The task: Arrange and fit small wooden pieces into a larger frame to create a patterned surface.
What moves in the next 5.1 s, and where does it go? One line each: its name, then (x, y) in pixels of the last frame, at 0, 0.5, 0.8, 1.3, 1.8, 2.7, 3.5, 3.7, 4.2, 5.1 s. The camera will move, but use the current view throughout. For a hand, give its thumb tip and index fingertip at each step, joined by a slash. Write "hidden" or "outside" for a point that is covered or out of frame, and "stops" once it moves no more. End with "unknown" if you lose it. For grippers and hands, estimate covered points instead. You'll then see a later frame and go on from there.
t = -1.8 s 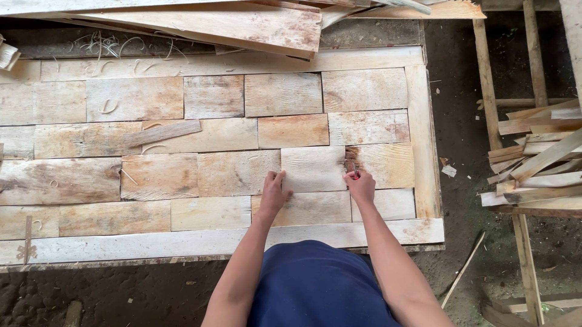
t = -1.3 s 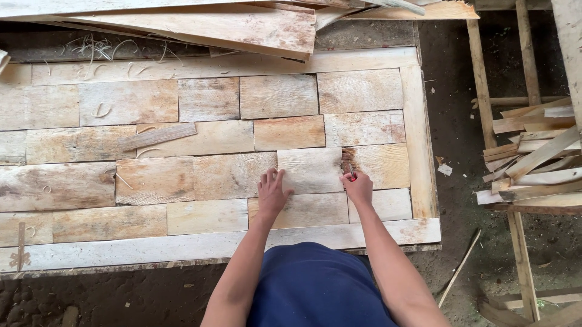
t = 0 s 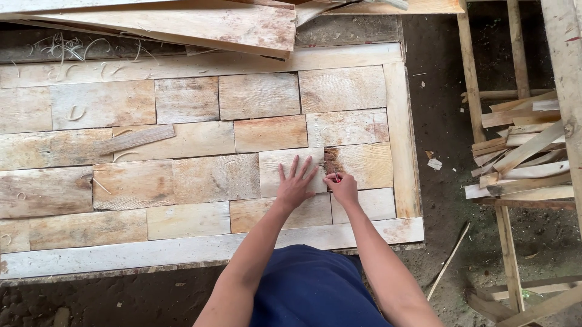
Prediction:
red utility knife: (337, 178) (342, 191) (341, 186) (327, 184) (326, 195) (324, 195) (327, 194) (321, 189) (339, 198) (341, 180)
wide pale wood veneer piece: (292, 173) (294, 171) (290, 174) (279, 188) (274, 190) (276, 199) (275, 199) (276, 199) (293, 189) (299, 173)
left hand: (315, 195)/(318, 168) (320, 200)/(316, 162) (310, 160)/(301, 139) (296, 166)/(288, 154) (292, 172)/(284, 158) (294, 181)/(291, 168) (291, 178)/(285, 165) (294, 180)/(288, 166) (268, 173)/(262, 162) (262, 181)/(256, 166)
right hand: (324, 181)/(326, 178) (328, 178)/(329, 176) (326, 176)/(326, 175) (311, 176)/(315, 171) (307, 182)/(308, 182) (307, 178)/(309, 179) (301, 191)/(313, 180) (299, 190)/(306, 182) (322, 183)/(327, 180) (328, 165)/(332, 164)

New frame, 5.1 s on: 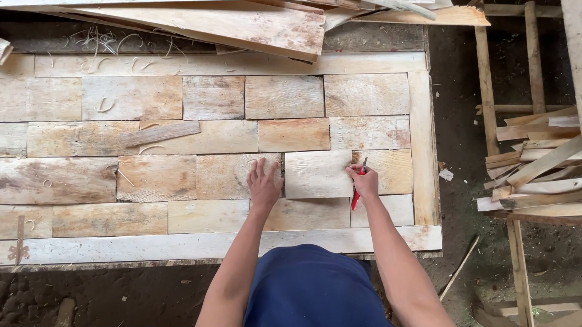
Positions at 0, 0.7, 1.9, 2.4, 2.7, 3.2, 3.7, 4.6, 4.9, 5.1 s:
red utility knife: (359, 183) (357, 181) (358, 179) (357, 178) (354, 175) (338, 178) (346, 168) (357, 167) (360, 169) (363, 191)
left hand: (282, 181)/(276, 165) (283, 179)/(278, 164) (295, 200)/(291, 167) (296, 199)/(290, 166) (300, 190)/(291, 166) (307, 191)/(308, 162) stops
right hand: (347, 169)/(351, 167) (344, 168)/(349, 167) (347, 181)/(348, 178) (346, 182)/(347, 178) (345, 182)/(346, 180) (330, 187)/(332, 162) (338, 174)/(342, 159) (346, 172)/(357, 160) (346, 173)/(357, 161) (350, 179)/(358, 174)

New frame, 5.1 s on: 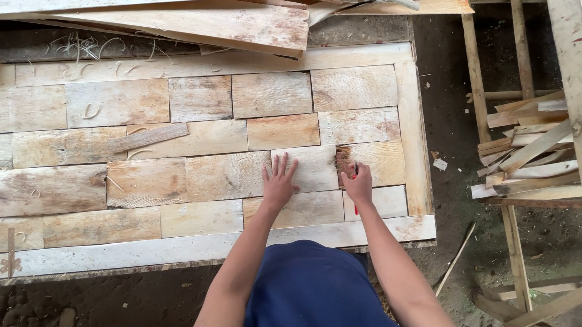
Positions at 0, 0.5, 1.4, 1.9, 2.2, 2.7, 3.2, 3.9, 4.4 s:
red utility knife: (355, 185) (395, 215) (423, 217) (423, 219) (423, 219) (421, 219) (421, 217) (422, 218) (430, 213)
left hand: (300, 189)/(298, 161) (310, 204)/(311, 195) (344, 208)/(342, 202) (346, 213)/(346, 204) (346, 220)/(350, 210) (346, 224)/(351, 209) (349, 224)/(352, 208) (346, 218)/(346, 205) (337, 204)/(331, 197)
right hand: (342, 174)/(350, 169) (383, 203)/(385, 200) (408, 208)/(408, 205) (406, 208)/(408, 206) (407, 208)/(409, 207) (406, 206)/(408, 206) (406, 207)/(405, 203) (406, 205)/(405, 202) (414, 196)/(413, 192)

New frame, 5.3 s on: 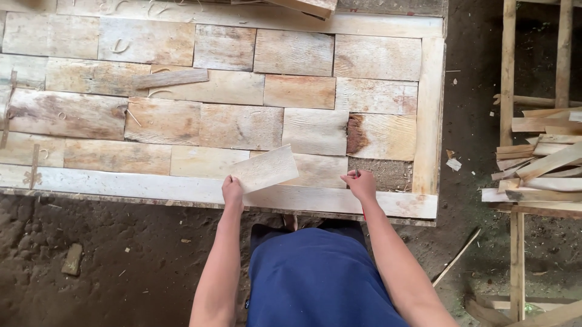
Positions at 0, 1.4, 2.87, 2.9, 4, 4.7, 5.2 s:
red utility knife: (357, 175) (411, 199) (425, 182) (423, 192) (420, 203) (421, 191) (423, 186)
small white wood veneer piece: (263, 169) (289, 209) (316, 213) (317, 211) (315, 215) (316, 216) (315, 209)
long orange-stained wood veneer piece: (302, 170) (349, 173) (360, 173) stops
left hand: (234, 178)/(234, 175) (280, 168)/(286, 167) (305, 166)/(308, 171) (303, 164)/(307, 174) (312, 169)/(314, 171) (309, 172)/(311, 168) (298, 166)/(303, 171)
right hand: (343, 178)/(348, 175) (398, 183)/(399, 180) (408, 179)/(411, 178) (409, 178)/(411, 177) (404, 189)/(409, 186) stops

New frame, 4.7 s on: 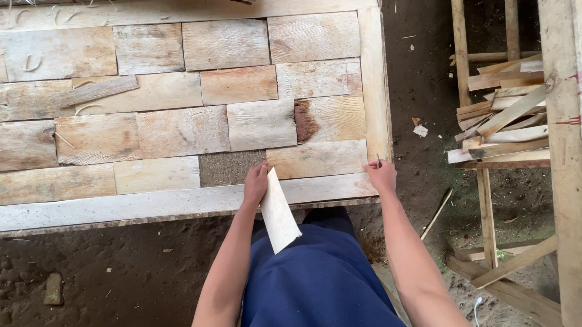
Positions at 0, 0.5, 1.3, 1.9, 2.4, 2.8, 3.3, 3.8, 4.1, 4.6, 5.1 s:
red utility knife: (379, 169) (381, 164) (287, 193) (288, 182) (288, 181) stops
small white wood veneer piece: (279, 212) (277, 205) (242, 184) (239, 170) (238, 171) (238, 168) stops
left hand: (264, 168)/(267, 163) (252, 164)/(259, 168) (193, 168)/(207, 174) (200, 178)/(203, 169) (202, 179)/(206, 172) (200, 177)/(204, 171) (198, 176)/(202, 171) (196, 176)/(200, 173) (197, 178)/(201, 175) stops
right hand: (363, 168)/(367, 166) (364, 166)/(369, 164) (266, 179)/(268, 172) (269, 167)/(273, 161) (269, 167)/(272, 162) stops

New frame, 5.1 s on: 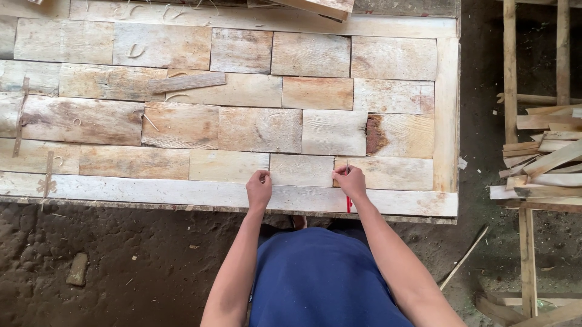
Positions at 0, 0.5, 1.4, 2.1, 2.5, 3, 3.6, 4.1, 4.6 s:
red utility knife: (348, 188) (350, 189) (353, 192) (351, 190) (349, 190) (355, 195) (372, 184) (396, 157) (437, 99)
left hand: (266, 178)/(269, 175) (257, 173)/(247, 158) (224, 164)/(193, 151) (229, 164)/(199, 148) (231, 161)/(202, 148) (289, 183)/(280, 162) (283, 172)/(278, 159) (308, 140)/(298, 126) (303, 118)/(296, 109)
right hand: (334, 176)/(336, 172) (335, 177)/(336, 173) (338, 181)/(338, 178) (338, 180)/(338, 177) (337, 179)/(338, 177) (345, 179)/(345, 178) (371, 162)/(365, 165) (387, 137)/(384, 141) (426, 76)/(432, 76)

